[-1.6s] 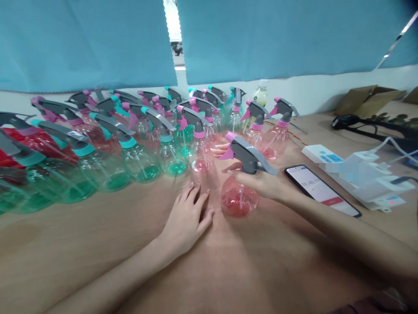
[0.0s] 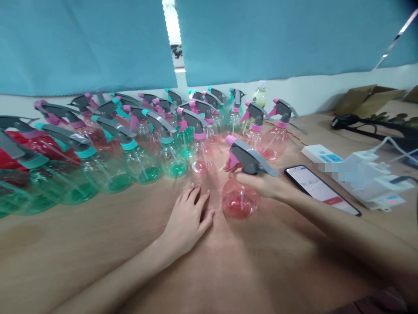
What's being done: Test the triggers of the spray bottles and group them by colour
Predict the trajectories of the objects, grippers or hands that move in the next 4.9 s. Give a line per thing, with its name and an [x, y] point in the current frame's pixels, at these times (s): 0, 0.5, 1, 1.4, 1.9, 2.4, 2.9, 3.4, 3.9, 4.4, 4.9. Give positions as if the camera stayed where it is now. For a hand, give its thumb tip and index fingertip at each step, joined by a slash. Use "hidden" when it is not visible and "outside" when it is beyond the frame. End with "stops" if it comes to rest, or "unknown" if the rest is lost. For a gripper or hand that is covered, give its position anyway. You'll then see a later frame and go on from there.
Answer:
pink spray bottle with grey head: [242, 184] [241, 185] [241, 185] [241, 186] [241, 174] [230, 148] [225, 144] [228, 141] stops
pink spray bottle with grey head: [254, 134] [254, 134] [254, 134] [254, 134] [254, 134] [254, 134] [254, 134] [254, 134] [252, 138] [268, 162] [232, 192]
left hand: [212, 210]/[209, 194] [212, 210]/[209, 194] [211, 210]/[209, 193] [210, 210]/[208, 193] [209, 209]/[208, 195] [209, 208]/[207, 193] [216, 206]/[216, 192] [232, 198]/[233, 185] [237, 194]/[240, 182] [251, 196]/[244, 169] [240, 217]/[225, 177]

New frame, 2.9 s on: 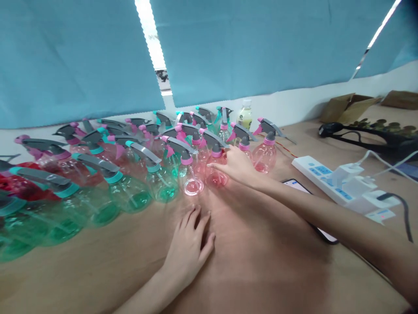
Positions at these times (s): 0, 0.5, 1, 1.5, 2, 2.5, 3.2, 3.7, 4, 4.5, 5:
pink spray bottle with grey head: [243, 147] [243, 147] [243, 157] [261, 187] [224, 227] [188, 253] [197, 253] [205, 253] [205, 252] [205, 250] [207, 248]
left hand: [211, 234]/[210, 217] [227, 223]/[227, 207] [232, 218]/[234, 204] [245, 222]/[236, 193] [234, 249]/[216, 206] [210, 279]/[192, 222] [191, 252]/[190, 228] stops
right hand: [208, 165]/[218, 157] [248, 155]/[250, 148] [235, 156]/[241, 151] [251, 193]/[253, 178] [214, 248]/[214, 211] [178, 243]/[164, 216] unknown

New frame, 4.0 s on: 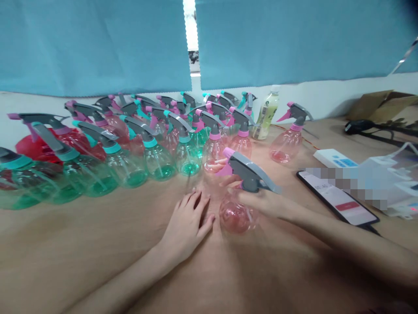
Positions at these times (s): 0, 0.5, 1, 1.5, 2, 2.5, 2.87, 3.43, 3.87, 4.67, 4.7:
right hand: [235, 192]/[213, 161] [235, 191]/[212, 164] [233, 191]/[211, 168] [232, 191]/[218, 182] [235, 192]/[220, 175] [232, 189]/[226, 179] [231, 191]/[214, 177] [229, 190]/[216, 171] [228, 189]/[215, 179] [231, 189]/[220, 184] [232, 190]/[221, 184]

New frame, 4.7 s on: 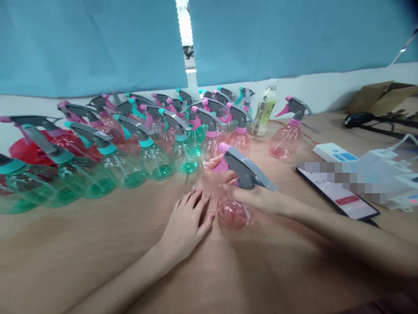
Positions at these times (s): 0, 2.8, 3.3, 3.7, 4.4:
pink spray bottle with grey head: [237, 196] [239, 192] [242, 185] stops
right hand: [230, 188]/[219, 183] [233, 187]/[226, 187] [231, 175]/[235, 173] [235, 177]/[229, 174] [236, 178]/[233, 177]

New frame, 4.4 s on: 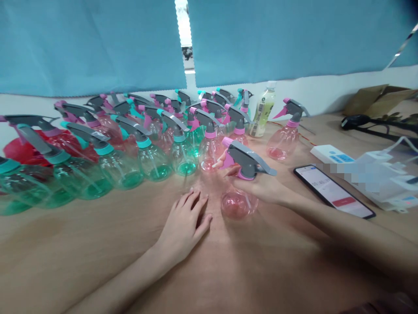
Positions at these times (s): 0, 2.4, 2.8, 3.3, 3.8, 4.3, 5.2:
pink spray bottle with grey head: [240, 187] [240, 186] [240, 186] [241, 186] [239, 185] [240, 187] [280, 183]
left hand: [209, 215]/[209, 199] [209, 214]/[208, 198] [209, 214]/[208, 198] [209, 214]/[208, 198] [209, 214]/[208, 198] [209, 213]/[208, 198] [237, 202]/[234, 188]
right hand: [234, 179]/[230, 178] [233, 181]/[232, 183] [234, 179]/[227, 178] [234, 177]/[236, 176] [236, 180]/[249, 177] [227, 188]/[226, 167] [276, 191]/[281, 176]

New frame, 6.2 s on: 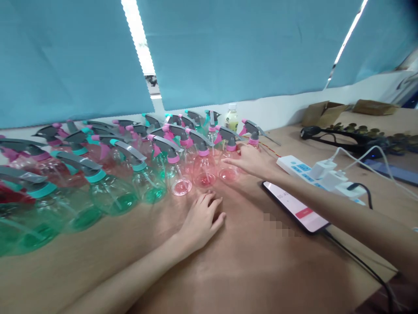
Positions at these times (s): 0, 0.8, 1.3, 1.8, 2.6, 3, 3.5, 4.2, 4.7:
pink spray bottle with grey head: [251, 143] [249, 151] [250, 151] [259, 199] [168, 244] [170, 240] [179, 240] [190, 235] [194, 232]
left hand: [223, 214]/[222, 202] [232, 211]/[233, 199] [234, 215]/[235, 203] [244, 229]/[235, 194] [189, 274]/[175, 216] [177, 282]/[172, 232] [172, 266]/[170, 232] [169, 258]/[171, 233] [169, 258]/[170, 232]
right hand: [223, 159]/[233, 154] [249, 153]/[257, 144] [248, 142]/[249, 141] [253, 193]/[251, 188] [143, 258]/[146, 208] [147, 237]/[128, 211] [179, 224]/[171, 221] [191, 220]/[169, 208] [192, 219]/[182, 215]

